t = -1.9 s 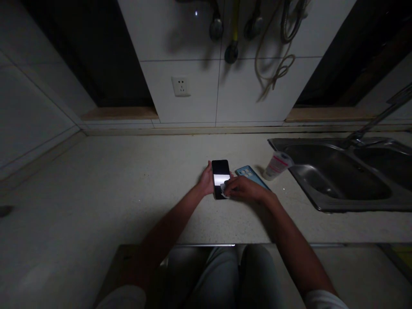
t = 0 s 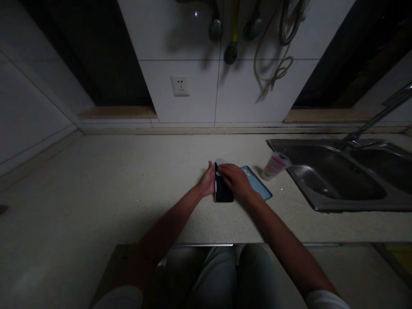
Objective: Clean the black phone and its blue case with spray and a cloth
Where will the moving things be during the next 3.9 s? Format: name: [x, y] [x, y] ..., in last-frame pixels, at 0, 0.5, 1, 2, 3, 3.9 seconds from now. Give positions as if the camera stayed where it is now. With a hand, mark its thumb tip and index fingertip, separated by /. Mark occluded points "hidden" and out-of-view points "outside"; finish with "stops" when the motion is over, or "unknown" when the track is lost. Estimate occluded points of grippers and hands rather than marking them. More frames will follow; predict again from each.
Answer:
black-screened phone with white back: [223, 183] [219, 177] [220, 178] [221, 187] [212, 184] [225, 180]
small white cloth wipe: [220, 164] [223, 172] [227, 179] [228, 164] [229, 171] [231, 161]
left hand: [211, 161]/[228, 165] [206, 160]/[224, 165] [209, 161]/[225, 166] [222, 167]/[227, 179] [223, 175]/[228, 180] [217, 167]/[231, 169]

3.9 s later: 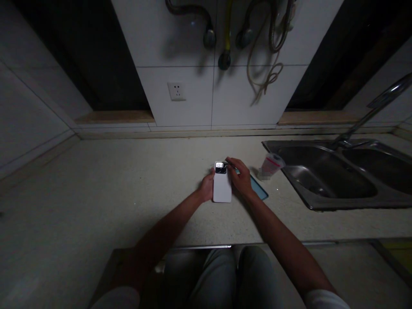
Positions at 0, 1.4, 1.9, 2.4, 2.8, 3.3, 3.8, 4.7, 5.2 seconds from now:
black-screened phone with white back: [222, 182] [210, 173] [211, 173] [216, 174] [216, 178] [213, 178] [204, 170] [212, 175] [217, 177]
blue phone case: [257, 187] [257, 187] [257, 187] [257, 187] [257, 187] [257, 187] [257, 187] [240, 191] [234, 187]
small white cloth wipe: [227, 163] [201, 187] [209, 181] [206, 183] [218, 175] [229, 176] [219, 190] stops
left hand: [214, 169]/[228, 171] [200, 165]/[215, 165] [199, 163]/[216, 164] [203, 163]/[221, 167] [203, 163]/[223, 167] [206, 164]/[221, 168] [198, 158]/[207, 163] [212, 166]/[212, 166] [215, 173]/[218, 168]
right hand: [229, 167]/[226, 159] [212, 194]/[207, 193] [219, 186]/[215, 183] [212, 192]/[207, 191] [220, 180]/[217, 179] [230, 172]/[229, 174] [216, 187]/[214, 186] [240, 177]/[238, 173] [239, 168]/[237, 163]

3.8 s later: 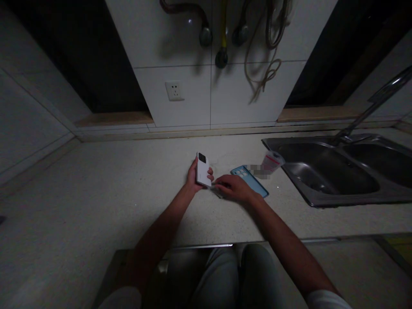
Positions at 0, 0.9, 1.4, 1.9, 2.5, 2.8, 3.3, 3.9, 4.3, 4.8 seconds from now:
black-screened phone with white back: [203, 170] [212, 174] [217, 177] [221, 178] [227, 179] stops
blue phone case: [251, 181] [240, 190] [233, 186] [232, 183] [228, 181] stops
left hand: [197, 158]/[207, 162] [212, 165]/[212, 165] [214, 172]/[218, 167] [217, 174]/[220, 171] [223, 177]/[222, 167] [222, 174]/[223, 171] [223, 176]/[219, 167] [224, 175]/[218, 175] [224, 175]/[217, 176] [218, 165]/[217, 173]
right hand: [216, 186]/[214, 185] [240, 175]/[238, 171] [239, 167]/[237, 162] [233, 164]/[231, 168] [230, 163]/[229, 164] [226, 169]/[229, 160] [224, 171]/[226, 162] [223, 176]/[225, 157] stops

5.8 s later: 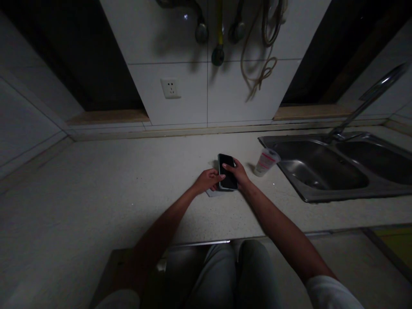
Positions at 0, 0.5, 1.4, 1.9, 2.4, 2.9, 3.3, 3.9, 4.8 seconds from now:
black-screened phone with white back: [227, 172] [227, 170] [219, 166] [215, 167] [203, 173] [207, 177] [206, 178] [207, 182] [207, 182]
blue phone case: [227, 173] [227, 171] [219, 167] [215, 168] [203, 174] [207, 178] [206, 179] [207, 183] [207, 183]
small white cloth wipe: [213, 191] [213, 191] [213, 191] [213, 191] [217, 190] [229, 167] [229, 172] [227, 171] [230, 167]
left hand: [226, 176]/[220, 179] [227, 179]/[218, 185] [216, 168]/[213, 172] [207, 159]/[207, 163] [198, 160]/[197, 164] [203, 164]/[201, 169] [202, 166]/[203, 170] [204, 169]/[201, 170] [196, 167]/[196, 168]
right hand: [223, 164]/[226, 159] [225, 163]/[229, 159] [223, 171]/[219, 169] [222, 177]/[217, 176] [216, 191]/[213, 179] [234, 168]/[233, 166] [235, 171]/[233, 168] [234, 172]/[231, 169] [227, 180]/[224, 183]

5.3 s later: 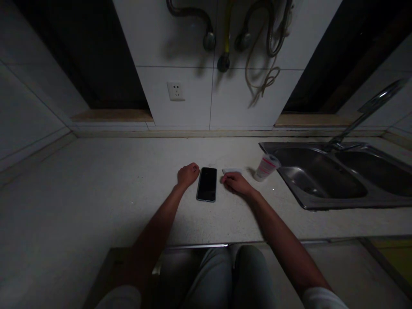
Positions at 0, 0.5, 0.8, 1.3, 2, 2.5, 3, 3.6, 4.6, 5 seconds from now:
black-screened phone with white back: [207, 185] [207, 185] [207, 185] [209, 182] [202, 171] [206, 177] [211, 178] [209, 176] stops
blue phone case: [207, 185] [207, 185] [207, 185] [209, 183] [202, 172] [206, 178] [211, 179] [209, 177] stops
left hand: [197, 169]/[198, 169] [197, 169]/[198, 169] [203, 170]/[201, 171] [217, 185]/[203, 168] [205, 168]/[207, 167] [206, 165]/[215, 172] [209, 168]/[218, 169] [208, 171]/[215, 167] [197, 162]/[216, 166] [197, 164]/[212, 166]
right hand: [225, 182]/[222, 183] [225, 182]/[222, 183] [225, 181]/[222, 181] [225, 180]/[222, 180] [225, 180]/[222, 180] [225, 180]/[222, 180] [225, 179]/[223, 181] [225, 179]/[221, 179] [216, 184]/[218, 188] [216, 178]/[218, 186]

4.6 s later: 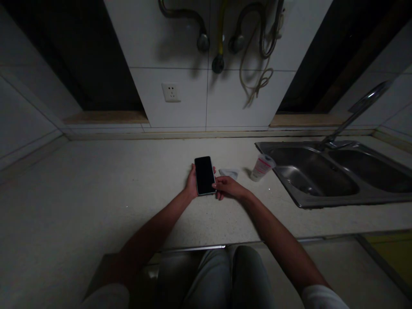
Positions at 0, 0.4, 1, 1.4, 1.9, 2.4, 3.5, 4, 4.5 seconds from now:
left hand: [194, 164]/[213, 166] [193, 165]/[209, 167] [195, 165]/[207, 168] [196, 165]/[209, 169] [194, 165]/[209, 169] [193, 163]/[203, 165] [190, 165]/[202, 165] unknown
right hand: [212, 185]/[215, 189] [212, 179]/[215, 187] [212, 183]/[216, 192] [210, 185]/[215, 192] [209, 182]/[212, 190] [208, 183]/[211, 188] [210, 177]/[208, 188] [208, 177]/[206, 180] [208, 179]/[206, 185]

